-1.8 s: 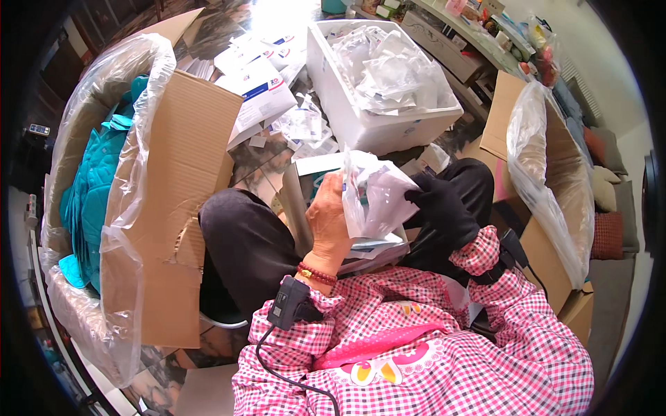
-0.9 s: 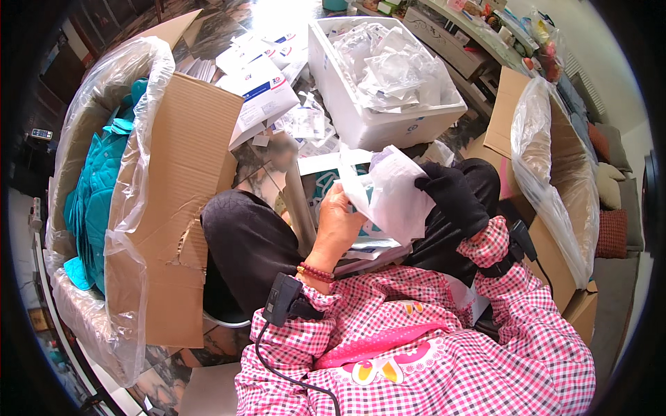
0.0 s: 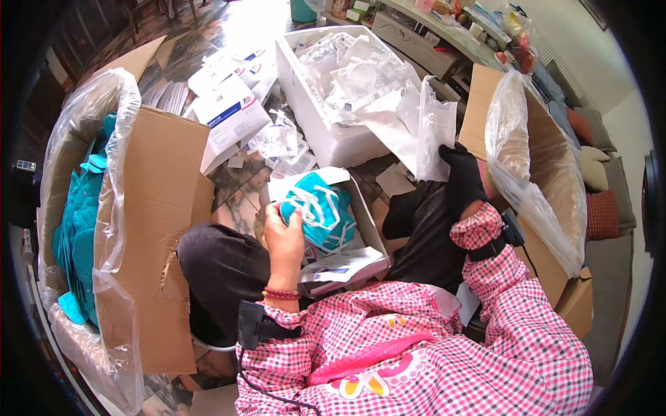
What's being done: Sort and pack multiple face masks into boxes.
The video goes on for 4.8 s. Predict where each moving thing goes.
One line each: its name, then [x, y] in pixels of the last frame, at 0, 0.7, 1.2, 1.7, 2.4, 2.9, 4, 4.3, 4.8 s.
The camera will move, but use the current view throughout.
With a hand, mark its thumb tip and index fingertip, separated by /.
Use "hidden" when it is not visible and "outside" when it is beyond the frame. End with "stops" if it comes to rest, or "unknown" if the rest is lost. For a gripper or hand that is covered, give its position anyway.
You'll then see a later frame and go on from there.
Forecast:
clear and white mask wrapper: [418, 127] [373, 79] [373, 79] [373, 79] [373, 79] [373, 79] [373, 79] [373, 79] hidden
teal face mask: [311, 203] [327, 212] [327, 212] [327, 212] [327, 212] [327, 212] [327, 212] [327, 212] hidden
clear and white mask wrapper: [343, 265] [349, 258] [343, 266] [331, 250] [341, 258] [366, 251] [353, 246] [392, 169] [378, 75]
teal face mask: hidden hidden hidden [335, 259] [344, 262] [367, 247] [347, 223] [302, 189] [330, 198]
left hand: [297, 209]/[286, 201] [341, 259]/[325, 255] [313, 276]/[306, 255] [325, 236]/[316, 230] [302, 214]/[296, 220] [343, 232]/[343, 225] [347, 238]/[336, 226] [299, 203]/[290, 200] [311, 218]/[293, 209]
right hand: [442, 151]/[435, 147] [415, 80]/[411, 79] [358, 262]/[348, 246] [352, 236]/[351, 230] [360, 249]/[362, 243] [365, 217]/[369, 211] [364, 217]/[366, 203] [411, 167]/[411, 165] [422, 68]/[417, 74]

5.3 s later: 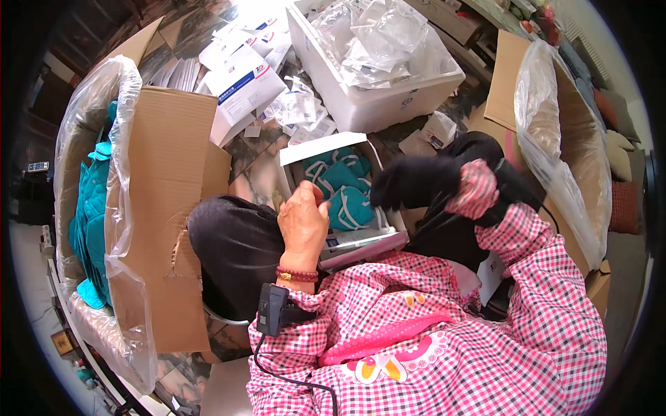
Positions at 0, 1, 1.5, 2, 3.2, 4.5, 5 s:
clear and white mask wrapper: [354, 239] [350, 232] [347, 231] [383, 217] [370, 207] [381, 31] [381, 31]
teal face mask: hidden [352, 232] [351, 238] [379, 221] [349, 190] [351, 214] [351, 214]
left hand: [331, 209]/[316, 196] [339, 225]/[335, 225] [344, 192]/[335, 202] [329, 192]/[320, 187] [331, 189]/[330, 184] [354, 203]/[342, 172] [371, 249]/[371, 239]
right hand: [390, 203]/[380, 202] [361, 239]/[360, 227] [351, 218]/[352, 213] [375, 184]/[385, 176] [389, 196]/[387, 181] [337, 172]/[332, 161] [337, 181]/[334, 171]

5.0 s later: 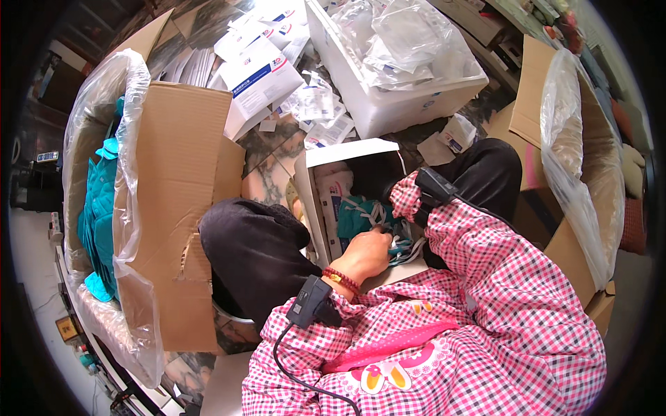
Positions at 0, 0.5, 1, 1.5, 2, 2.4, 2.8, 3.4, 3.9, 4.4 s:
clear and white mask wrapper: [335, 192] [342, 187] [361, 210] [374, 234] [380, 246] [365, 221] [408, 239] [404, 227] stops
teal face mask: hidden hidden [370, 220] [379, 241] [380, 251] [372, 219] [405, 237] [402, 228] [401, 223] [398, 225]
left hand: [385, 255]/[385, 244] [338, 190]/[356, 203] [350, 214]/[348, 200] [355, 210]/[355, 207] [358, 205]/[355, 217] [349, 198]/[348, 215] [358, 202]/[349, 191] [389, 225]/[380, 203] [386, 220]/[379, 204] [387, 218]/[379, 205]
right hand: [354, 183]/[352, 172] [368, 200]/[357, 186] [378, 228]/[376, 182] [370, 217]/[371, 192] [363, 225]/[363, 215] [364, 268]/[366, 262] [394, 199]/[402, 190] [380, 191]/[384, 183] [381, 183]/[383, 176] [387, 181]/[381, 174]

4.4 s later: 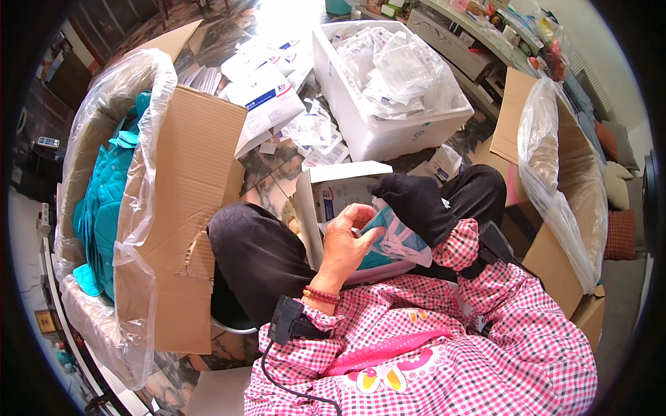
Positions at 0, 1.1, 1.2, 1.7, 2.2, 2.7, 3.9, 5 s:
clear and white mask wrapper: [395, 235] [383, 202] [383, 203] [408, 179] [446, 33] [405, 72] stops
teal face mask: [391, 235] [381, 210] [381, 212] [353, 203] [354, 197] [360, 190] [335, 228] hidden
left hand: [381, 229]/[374, 218] [373, 218]/[364, 204] [375, 223]/[369, 209] [339, 216]/[339, 209] [344, 221]/[340, 203] [350, 217]/[348, 194] [327, 213]/[313, 193] [364, 230]/[343, 207]
right hand: [382, 196]/[376, 190] [417, 192]/[413, 189] [414, 193]/[409, 192] [448, 161]/[441, 150] [466, 73]/[467, 67] [373, 177]/[364, 170] [419, 181]/[420, 169] [369, 236]/[371, 214]

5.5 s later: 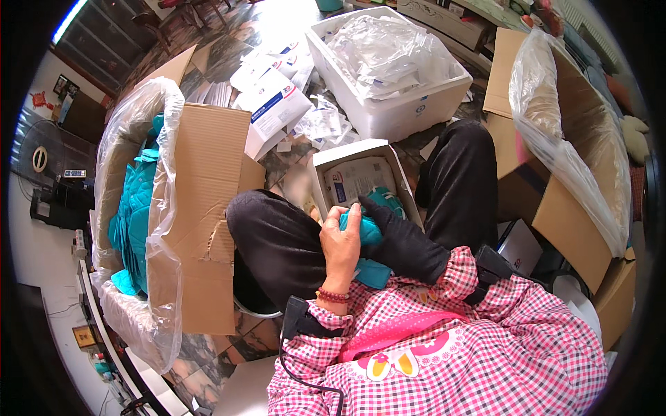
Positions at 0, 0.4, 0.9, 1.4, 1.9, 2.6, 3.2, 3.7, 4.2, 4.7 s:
stack of teal face masks: [364, 237] [371, 226] [391, 197] [394, 187] [391, 200] [431, 155] [405, 176] [400, 186] [414, 168] [418, 169]
left hand: [358, 206]/[352, 215] [358, 196]/[353, 196] [381, 222]/[373, 195] [375, 210]/[363, 187] [367, 198]/[356, 199] [307, 219]/[320, 220] [398, 211]/[372, 170] [393, 202]/[396, 187] [344, 191]/[352, 221] [370, 167]/[371, 172]
right hand: [365, 249]/[364, 203] [370, 226]/[368, 207] [388, 194]/[381, 191] [392, 176]/[383, 184] [390, 185]/[382, 193] [437, 139]/[429, 141] [414, 149]/[398, 152] [406, 164]/[389, 168] [421, 139]/[405, 144] [407, 150]/[389, 157]

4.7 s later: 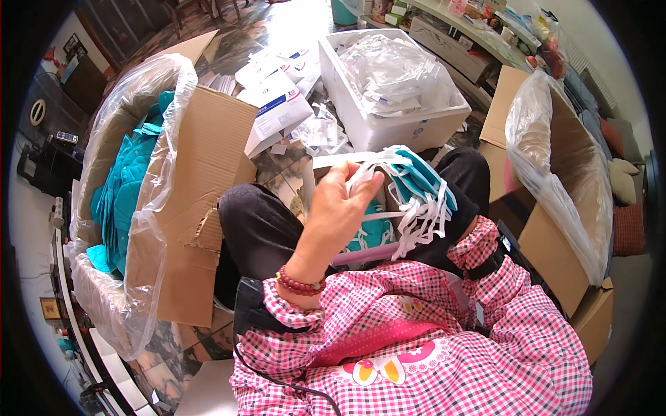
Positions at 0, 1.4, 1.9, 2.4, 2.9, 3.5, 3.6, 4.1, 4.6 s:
stack of teal face masks: [418, 182] [416, 177] [430, 163] [409, 187] [452, 170] [451, 176] [452, 178] [465, 184] [413, 263]
left hand: [379, 172]/[377, 178] [385, 211]/[369, 165] [363, 243]/[360, 230] [390, 214]/[375, 166] [329, 217]/[328, 206] [341, 232]/[339, 265] [340, 223]/[345, 255] [331, 245]/[332, 266] [379, 227]/[366, 235]
right hand: [408, 165]/[389, 169] [431, 166]/[422, 153] [450, 144]/[439, 133] [422, 167]/[414, 159] [454, 164]/[442, 155] [457, 168]/[439, 151] [458, 171]/[440, 148] [474, 173]/[458, 159] [410, 294]/[384, 269]

